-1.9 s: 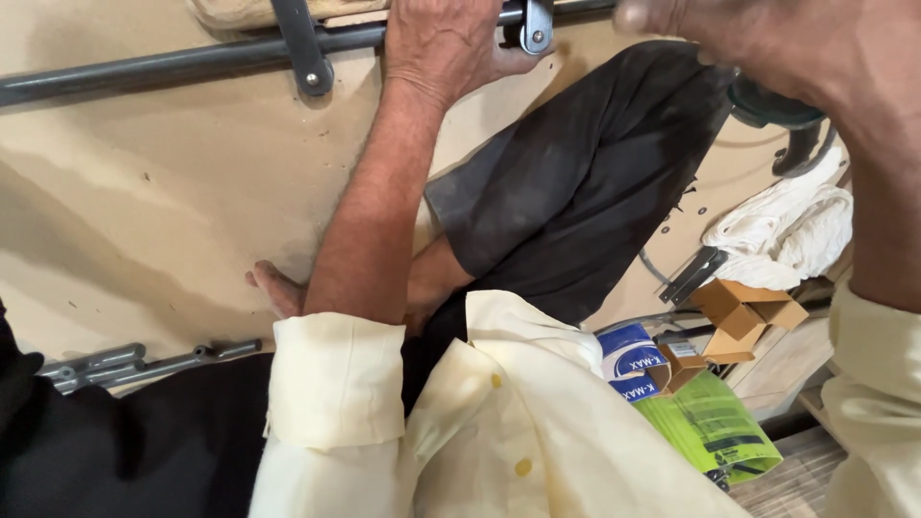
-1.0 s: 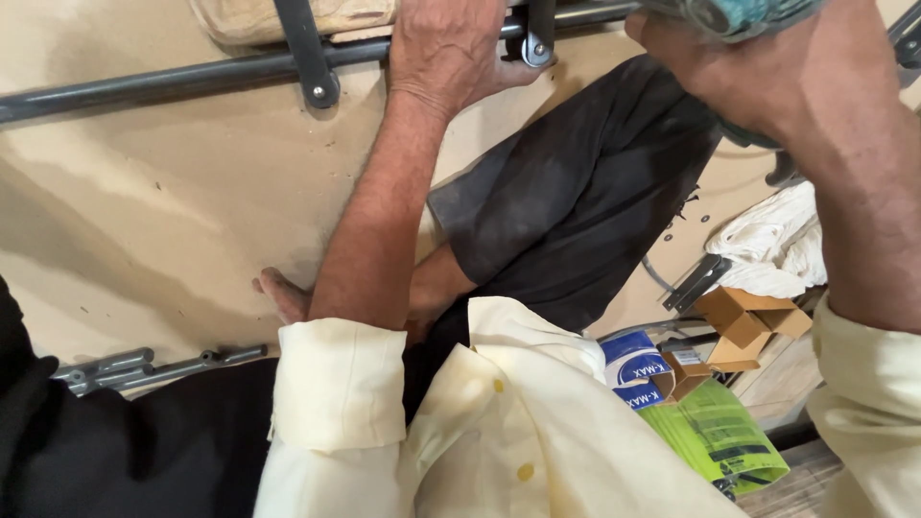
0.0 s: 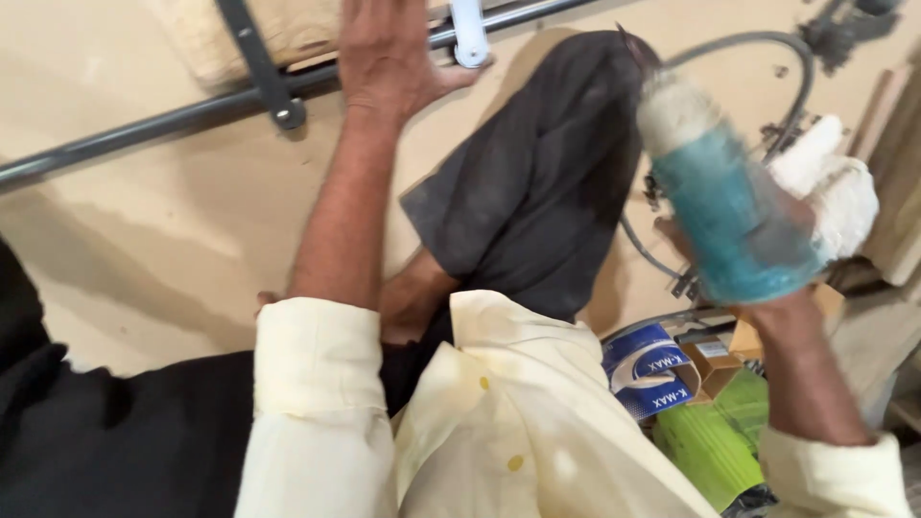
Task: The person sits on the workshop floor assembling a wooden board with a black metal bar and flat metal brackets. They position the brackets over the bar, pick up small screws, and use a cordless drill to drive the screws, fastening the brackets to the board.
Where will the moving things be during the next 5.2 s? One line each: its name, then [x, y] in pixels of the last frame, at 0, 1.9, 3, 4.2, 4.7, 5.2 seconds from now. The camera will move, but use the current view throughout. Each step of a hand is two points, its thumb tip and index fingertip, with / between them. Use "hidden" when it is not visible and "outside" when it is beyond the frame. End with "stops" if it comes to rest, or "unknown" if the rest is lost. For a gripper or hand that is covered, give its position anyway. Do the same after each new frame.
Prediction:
teal power drill: [712, 194] [614, 266] [614, 266] [614, 266] [614, 266] hidden
flat metal bracket: [468, 29] hidden [484, 3] [477, 26] [469, 6] [469, 6]

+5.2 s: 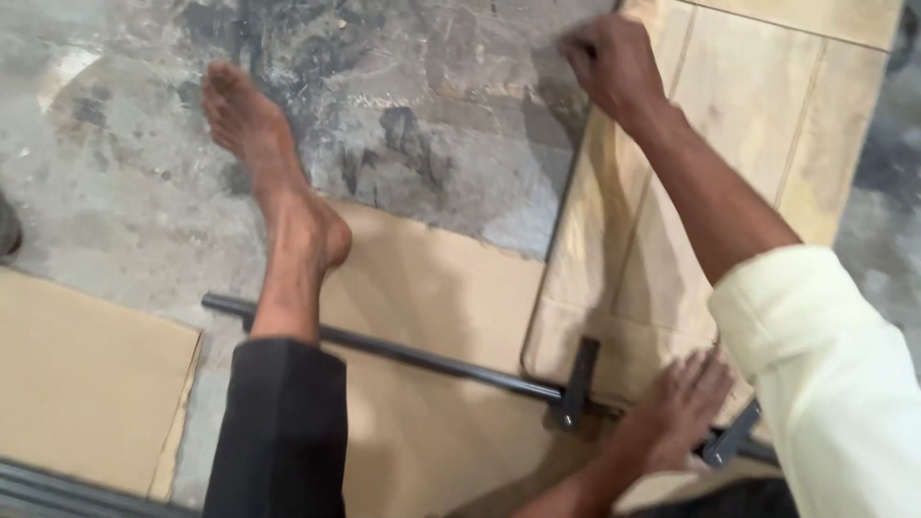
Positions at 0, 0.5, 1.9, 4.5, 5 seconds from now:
flat metal bracket: [734, 432] hidden hidden [771, 448] [770, 452]
right hand: [567, 50]/[575, 51] outside [659, 228]/[654, 222] [835, 426]/[837, 425] unknown

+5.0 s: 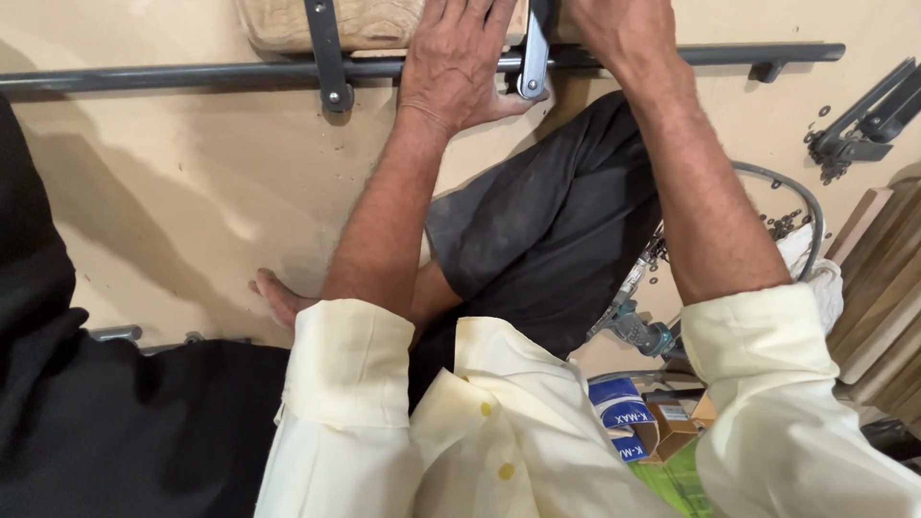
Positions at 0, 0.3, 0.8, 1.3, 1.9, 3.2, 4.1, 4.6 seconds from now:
teal power drill: [626, 317] [626, 317] [626, 317] [610, 312] [773, 235] [694, 39] [612, 311] [583, 318]
left hand: [531, 93]/outside [524, 93]/outside [531, 90]/outside [533, 94]/outside [541, 103]/outside [536, 101]/outside [529, 104]/outside [513, 115]/outside

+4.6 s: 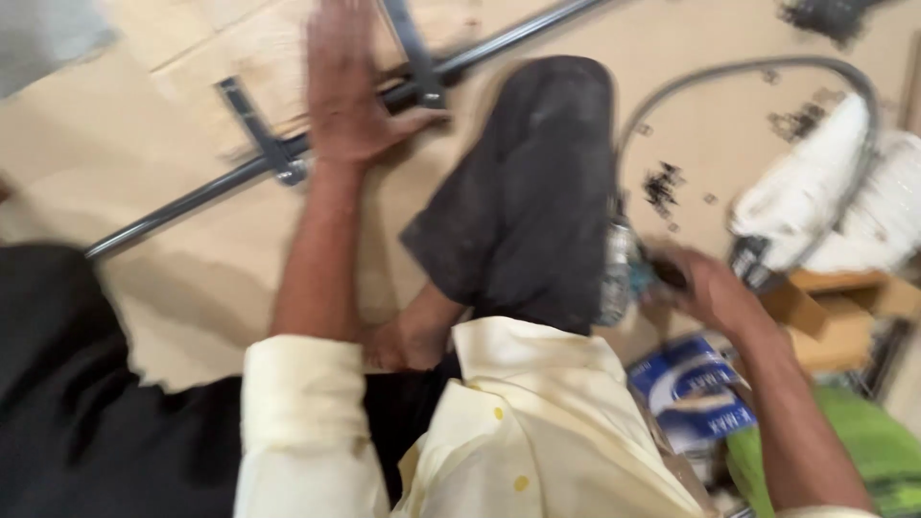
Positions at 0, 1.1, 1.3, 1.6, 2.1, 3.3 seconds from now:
teal power drill: [625, 273] [621, 277] [621, 277] [621, 277] [621, 277] [530, 60]
small black screw: hidden hidden [640, 176] [622, 186] [622, 198] [407, 19]
left hand: [428, 122]/[355, 4] [430, 121]/[356, 6] [429, 119]/[355, 6] [421, 124]/[352, 14] [439, 130]/[344, 7] [434, 130]/[337, 20]
right hand: [650, 284]/[656, 244] [682, 181]/[680, 180] [653, 176]/[647, 170] [629, 187]/[634, 188] [640, 302]/[643, 260] [482, 118]/[506, 57]

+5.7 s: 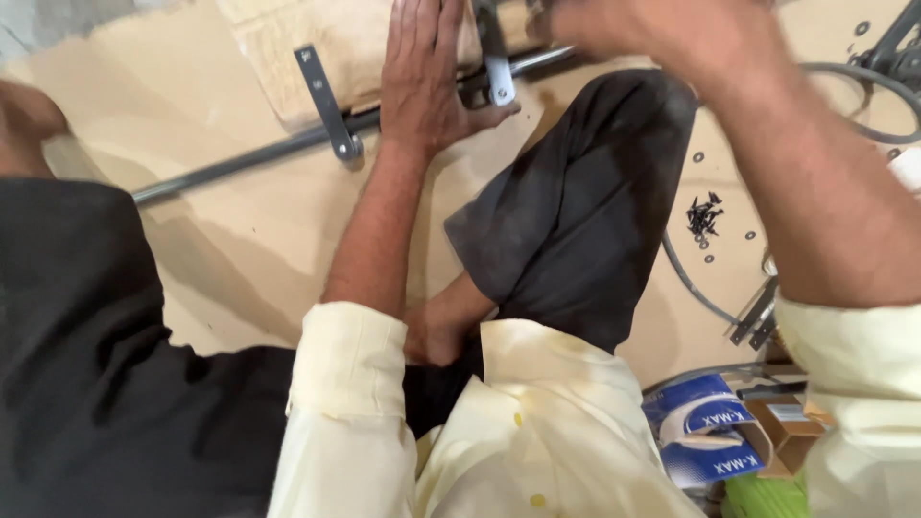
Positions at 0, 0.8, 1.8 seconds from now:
thin wooden strip: [515, 23] outside [442, 3]
left hand: [505, 112]/outside [458, 148]/[409, 26] [368, 194]/[280, 96]
right hand: [565, 41]/[581, 23] [665, 304]/[693, 257] [433, 8]/outside

